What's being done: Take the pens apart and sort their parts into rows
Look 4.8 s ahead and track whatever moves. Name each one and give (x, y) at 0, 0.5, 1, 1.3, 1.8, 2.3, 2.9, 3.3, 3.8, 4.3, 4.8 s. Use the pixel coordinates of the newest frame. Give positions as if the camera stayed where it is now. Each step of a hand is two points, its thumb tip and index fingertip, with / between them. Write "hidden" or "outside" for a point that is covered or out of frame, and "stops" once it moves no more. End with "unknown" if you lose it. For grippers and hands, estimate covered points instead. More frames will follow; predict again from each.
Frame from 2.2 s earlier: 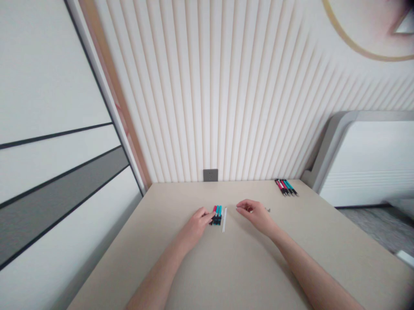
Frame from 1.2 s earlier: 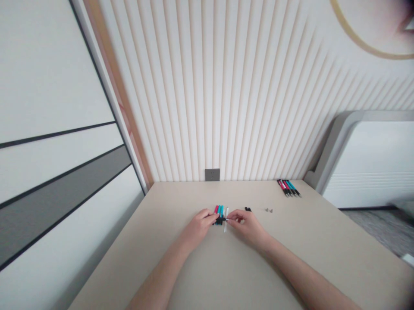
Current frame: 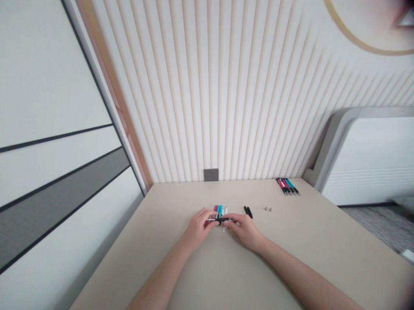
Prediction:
black pen grip with white refill: (222, 220) (222, 219) (220, 219) (222, 221) (221, 219) (222, 218) (221, 220) (223, 223) (228, 212) (227, 224) (228, 234)
left hand: (217, 222)/(218, 218) (217, 222)/(219, 222) (217, 221)/(219, 222) (217, 222)/(219, 222) (217, 220)/(219, 221) (216, 221)/(219, 221) (216, 220)/(219, 221) (219, 225)/(222, 222) (204, 210)/(209, 208) (207, 220)/(211, 219) (207, 220)/(208, 220)
right hand: (225, 222)/(219, 222) (227, 222)/(218, 222) (228, 219)/(228, 225) (229, 218)/(231, 231) (229, 218)/(228, 226) (230, 216)/(229, 226) (227, 220)/(226, 223) (225, 228)/(220, 225) (231, 219)/(226, 214) (233, 226)/(227, 226) (236, 235)/(229, 235)

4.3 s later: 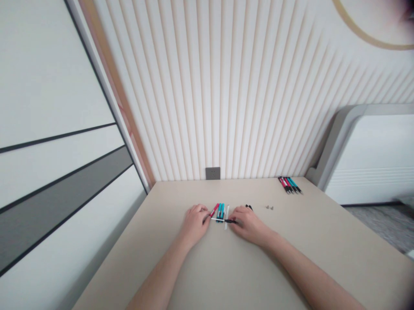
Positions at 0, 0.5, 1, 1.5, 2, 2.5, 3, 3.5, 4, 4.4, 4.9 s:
red pen barrel: (213, 211) (212, 211) (201, 204) (200, 208) (201, 208) (203, 208) (205, 204) (216, 208) (217, 211) (211, 200) (200, 193)
black pen grip with white refill: (228, 221) (230, 231) stops
pair of small gray pen plungers: (204, 221) (204, 221) (204, 221) (197, 221) (210, 224) stops
left hand: (209, 217)/(213, 217) (208, 218)/(210, 218) (195, 205)/(198, 205) (194, 207)/(198, 207) (196, 208)/(200, 208) (198, 207)/(201, 208) (199, 205)/(202, 207) (206, 208)/(210, 210) (213, 215)/(216, 213) (207, 205)/(209, 204) (198, 200)/(200, 199)
right hand: (234, 224)/(229, 224) (238, 233)/(231, 233) (226, 223)/(223, 227) (195, 226)/(194, 227) (211, 226)/(210, 226) (229, 210)/(224, 208) (233, 204)/(230, 206) (228, 209)/(225, 209) (229, 208)/(225, 212) (230, 208)/(227, 207) (235, 214)/(233, 218)

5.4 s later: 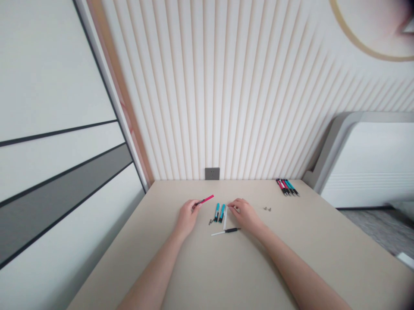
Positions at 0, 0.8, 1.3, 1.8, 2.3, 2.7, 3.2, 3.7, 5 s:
red pen barrel: (206, 200) (207, 203) (209, 204) (207, 202) (208, 203) (216, 210) (217, 208) (218, 209) (217, 216)
left hand: (202, 204)/(203, 204) (202, 206)/(204, 206) (204, 207)/(206, 207) (202, 206)/(204, 206) (203, 206)/(205, 206) (211, 211)/(214, 210) (211, 211)/(214, 210) (212, 211)/(215, 210) (215, 219)/(218, 216)
right hand: (231, 207)/(227, 208) (223, 200)/(221, 202) (227, 198)/(225, 199) (218, 196)/(215, 194) (215, 197)/(213, 199) (233, 204)/(231, 203) (227, 208)/(226, 208) (230, 205)/(228, 205) (225, 217)/(225, 215)

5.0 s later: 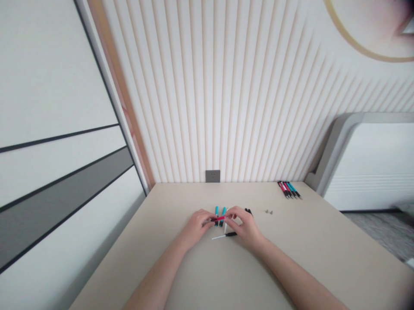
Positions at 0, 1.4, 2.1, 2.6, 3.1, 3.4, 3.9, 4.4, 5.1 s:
red pen barrel: (217, 220) (214, 212) (212, 207) (215, 209) (217, 211) stops
black pen grip with white refill: (229, 234) (230, 234) (240, 215) (241, 214) (239, 216) (236, 217) (235, 216) (234, 217) (234, 210)
left hand: (216, 223)/(218, 220) (206, 213)/(209, 212) (203, 209)/(207, 208) (205, 210)/(209, 209) (207, 212)/(210, 212) (210, 215)/(214, 215) stops
right hand: (225, 220)/(225, 219) (228, 238)/(226, 239) (239, 215)/(238, 218) (240, 215)/(238, 218) (238, 216)/(236, 219) (232, 218)/(229, 218) (230, 219)/(228, 218) (235, 218)/(226, 214) (233, 212)/(233, 206)

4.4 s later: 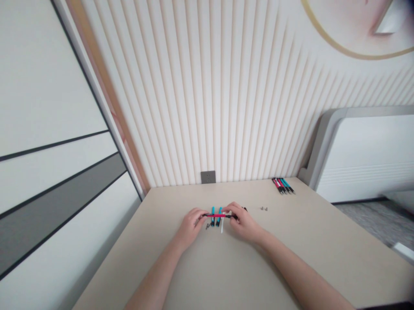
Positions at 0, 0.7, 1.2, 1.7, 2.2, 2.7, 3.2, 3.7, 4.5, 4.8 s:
right hand: (230, 218)/(221, 214) (228, 212)/(228, 206) (229, 208)/(226, 208) (233, 204)/(232, 221) (231, 208)/(232, 218) (230, 211)/(228, 212) (229, 215)/(226, 210) (232, 211)/(231, 215) (231, 208)/(232, 217) (229, 211)/(231, 227)

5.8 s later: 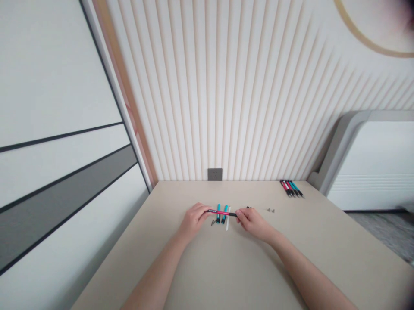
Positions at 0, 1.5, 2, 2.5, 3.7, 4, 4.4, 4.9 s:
black pen grip with white refill: (233, 214) (230, 216) (236, 204) (233, 215) (233, 209) (234, 208) (237, 202) (240, 205)
left hand: (211, 213)/(214, 210) (209, 209)/(211, 204) (215, 213)/(216, 210) (211, 214)/(215, 213) (212, 211)/(211, 224) (212, 211)/(210, 224) (213, 210)/(214, 223) (218, 216)/(220, 219)
right hand: (235, 211)/(239, 225) (231, 219)/(229, 223) (239, 205)/(236, 203) (235, 211)/(236, 225) (237, 208)/(235, 212) (240, 205)/(234, 206) (242, 204)/(240, 200) (238, 207)/(237, 205)

